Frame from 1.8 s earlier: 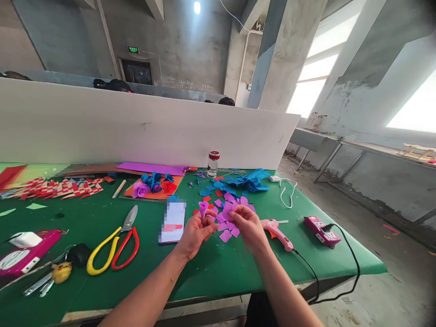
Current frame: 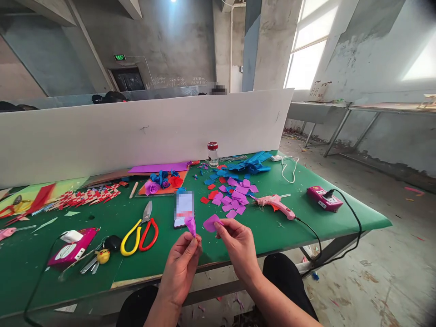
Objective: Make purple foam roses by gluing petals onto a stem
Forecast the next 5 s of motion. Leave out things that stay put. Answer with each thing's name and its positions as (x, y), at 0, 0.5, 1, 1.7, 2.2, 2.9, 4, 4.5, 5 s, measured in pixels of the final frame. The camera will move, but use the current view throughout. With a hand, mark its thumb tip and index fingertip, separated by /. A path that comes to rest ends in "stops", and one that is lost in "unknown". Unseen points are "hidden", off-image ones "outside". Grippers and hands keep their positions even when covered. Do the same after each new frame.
purple foam rose on wire stem: (191, 224) (193, 224) (193, 227) (199, 229) (198, 229) (200, 231) (210, 251) (209, 246) (210, 245)
purple foam petal: (211, 223) (211, 226) (211, 227) (208, 227) (206, 226) (212, 224) (209, 238) (210, 234) (211, 234)
left hand: (199, 240)/(196, 240) (198, 239)/(198, 239) (200, 242)/(198, 245) (205, 243)/(206, 239) (206, 243)/(209, 239) (209, 243)/(210, 239) (204, 255)/(211, 247) (204, 255)/(210, 247) (207, 253)/(213, 245)
right hand: (216, 223)/(213, 226) (215, 227)/(213, 227) (214, 229)/(217, 215) (211, 231)/(211, 234) (210, 231)/(209, 235) (213, 230)/(213, 233) (214, 248)/(211, 245) (214, 248)/(209, 242) (215, 247)/(208, 241)

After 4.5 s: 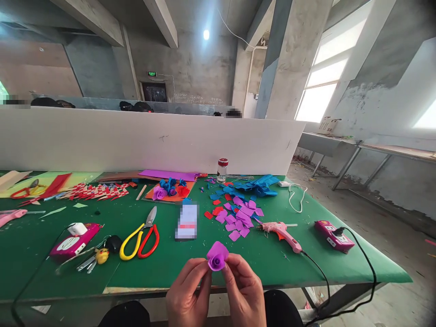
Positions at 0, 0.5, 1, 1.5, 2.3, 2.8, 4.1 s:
purple foam rose on wire stem: (216, 263) (217, 262) (215, 258) (216, 259) (203, 244) (205, 221) (226, 227)
purple foam petal: (219, 251) (219, 250) (220, 249) (219, 250) (229, 240) (223, 250) (228, 257)
left hand: (209, 271)/(217, 264) (213, 270)/(220, 263) (213, 271)/(218, 263) (212, 269)/(219, 264) (202, 255)/(205, 251) (225, 243)/(226, 244) (224, 252)/(222, 258)
right hand: (221, 265)/(216, 259) (222, 265)/(216, 258) (224, 264)/(218, 259) (223, 265)/(216, 259) (234, 245)/(230, 246) (228, 251)/(225, 257) (291, 235)/(292, 240)

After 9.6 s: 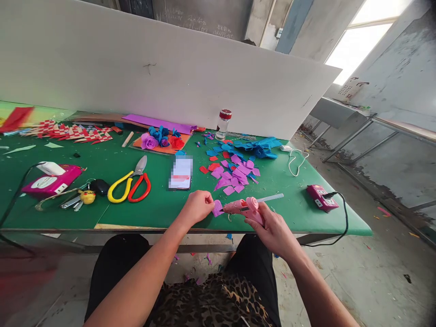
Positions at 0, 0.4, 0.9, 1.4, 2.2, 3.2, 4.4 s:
purple foam rose on wire stem: (220, 183) (220, 184) (220, 184) (220, 185) (220, 184) (218, 182) (212, 149)
purple foam petal: (217, 208) (216, 208) (217, 209) (218, 208) (217, 208) (218, 206) (215, 175)
pink hot glue gun: (245, 207) (242, 208) (243, 207) (244, 206) (245, 207) (257, 202) (270, 192)
left hand: (212, 204)/(212, 209) (212, 205)/(212, 209) (212, 205)/(212, 209) (213, 205)/(213, 209) (213, 205)/(213, 209) (216, 203)/(214, 207) (214, 172)/(209, 175)
right hand: (249, 218)/(249, 211) (246, 219)/(245, 210) (248, 217)/(247, 208) (249, 216)/(248, 207) (249, 217)/(249, 206) (259, 208)/(256, 208) (224, 255)/(214, 241)

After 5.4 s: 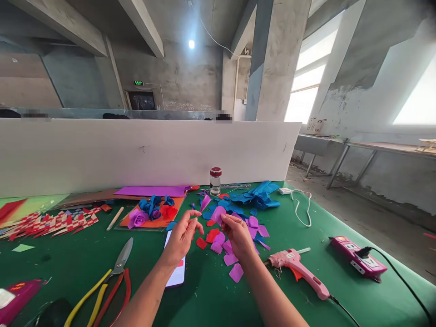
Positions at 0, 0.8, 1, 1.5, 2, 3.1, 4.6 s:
purple foam rose on wire stem: (205, 202) (211, 211) (212, 214) (210, 216) (211, 215) (214, 214) (215, 215)
left hand: (199, 219)/(202, 220) (213, 226)/(213, 229) stops

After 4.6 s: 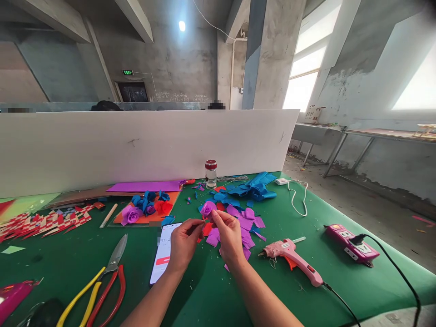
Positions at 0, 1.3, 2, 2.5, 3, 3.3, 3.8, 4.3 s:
purple foam rose on wire stem: (208, 210) (208, 210) (204, 208) (208, 204) (197, 212) stops
left hand: (205, 223)/(206, 225) (204, 223)/(206, 225) (206, 222)/(207, 224) (195, 216)/(195, 212) (195, 220)/(194, 220) (196, 222)/(197, 222) (191, 218)/(193, 222) (197, 221)/(198, 219)
right hand: (213, 211)/(207, 218) (204, 219)/(205, 209) (203, 219)/(202, 215) (206, 216)/(207, 215) (198, 224)/(197, 222) (200, 223)/(199, 220) stops

